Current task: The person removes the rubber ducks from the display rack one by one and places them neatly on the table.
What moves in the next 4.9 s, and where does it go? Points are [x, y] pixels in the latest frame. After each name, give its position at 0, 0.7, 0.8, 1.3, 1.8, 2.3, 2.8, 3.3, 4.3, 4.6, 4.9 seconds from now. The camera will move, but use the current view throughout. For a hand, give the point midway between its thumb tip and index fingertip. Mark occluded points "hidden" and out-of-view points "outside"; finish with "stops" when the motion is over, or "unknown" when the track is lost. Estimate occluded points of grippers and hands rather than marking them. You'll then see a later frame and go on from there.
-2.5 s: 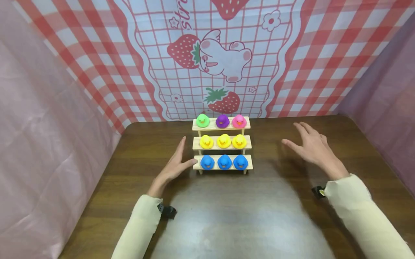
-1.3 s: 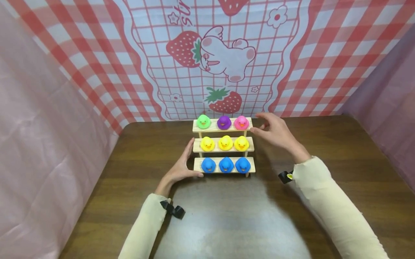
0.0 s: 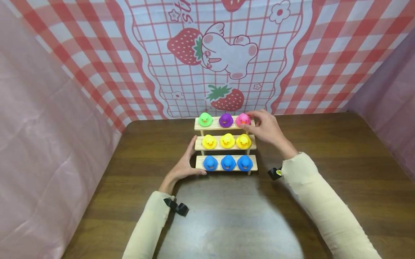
pink rubber duck: [243, 120] [251, 118] [254, 118] [266, 118] [272, 121] [274, 125] [274, 131] [273, 137] stops
right hand: [247, 120] [255, 119] [258, 118] [269, 118] [275, 121] [278, 125] [278, 131] [277, 137] [279, 136] [278, 129] [270, 121]

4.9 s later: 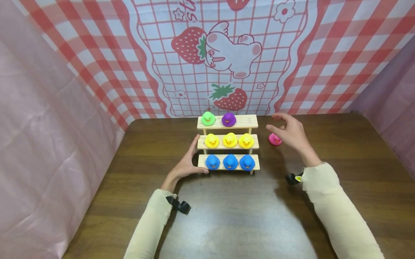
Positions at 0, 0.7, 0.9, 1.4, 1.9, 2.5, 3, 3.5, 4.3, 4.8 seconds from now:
purple rubber duck: [228, 119] [228, 119] [228, 119] [228, 119] [228, 119] [229, 120] [230, 119] [238, 117] [254, 116] [265, 117]
right hand: [273, 121] [249, 116] [244, 115] [236, 118] [232, 119] [231, 118] [232, 119] [240, 117] [257, 115] [268, 116]

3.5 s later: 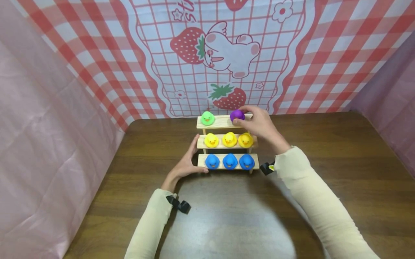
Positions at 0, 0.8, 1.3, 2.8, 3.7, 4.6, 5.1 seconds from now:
purple rubber duck: [237, 117] [253, 116] [264, 116] [289, 130] [289, 138] stops
right hand: [240, 116] [256, 115] [267, 115] [293, 128] [293, 136] [294, 129] [283, 119]

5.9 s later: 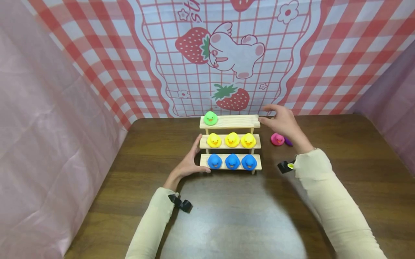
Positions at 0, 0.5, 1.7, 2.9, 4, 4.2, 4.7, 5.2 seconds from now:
green rubber duck: [211, 118] [211, 118] [211, 118] [210, 118] [218, 117] [222, 116] [232, 115] [244, 115]
right hand: [263, 114] [252, 112] [228, 113] [214, 117] [220, 116] [224, 115] [235, 114] [246, 114]

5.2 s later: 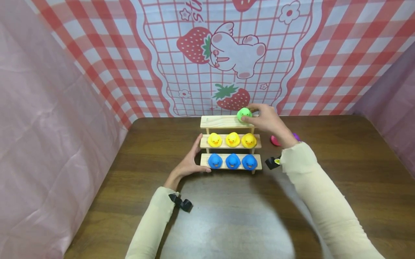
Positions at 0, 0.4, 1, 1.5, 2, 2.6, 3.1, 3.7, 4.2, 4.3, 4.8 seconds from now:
green rubber duck: [244, 115] [253, 116] [268, 116] [282, 118] [293, 122] [304, 128] [307, 133] [308, 139] stops
right hand: [247, 114] [257, 114] [271, 115] [284, 117] [294, 121] [306, 126] [309, 132] [311, 136] [311, 138] [311, 137] [311, 130]

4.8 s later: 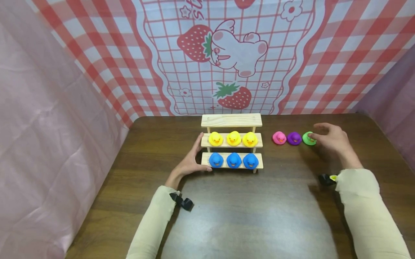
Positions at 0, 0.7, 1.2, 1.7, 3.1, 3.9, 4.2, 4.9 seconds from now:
yellow rubber duck: [250, 140] [250, 140] [250, 140] [250, 140] [250, 139] [250, 140] [252, 139] [267, 135]
right hand: [313, 129] [298, 126] [287, 128] [275, 131] [254, 138] [253, 139] [255, 139] [270, 135]

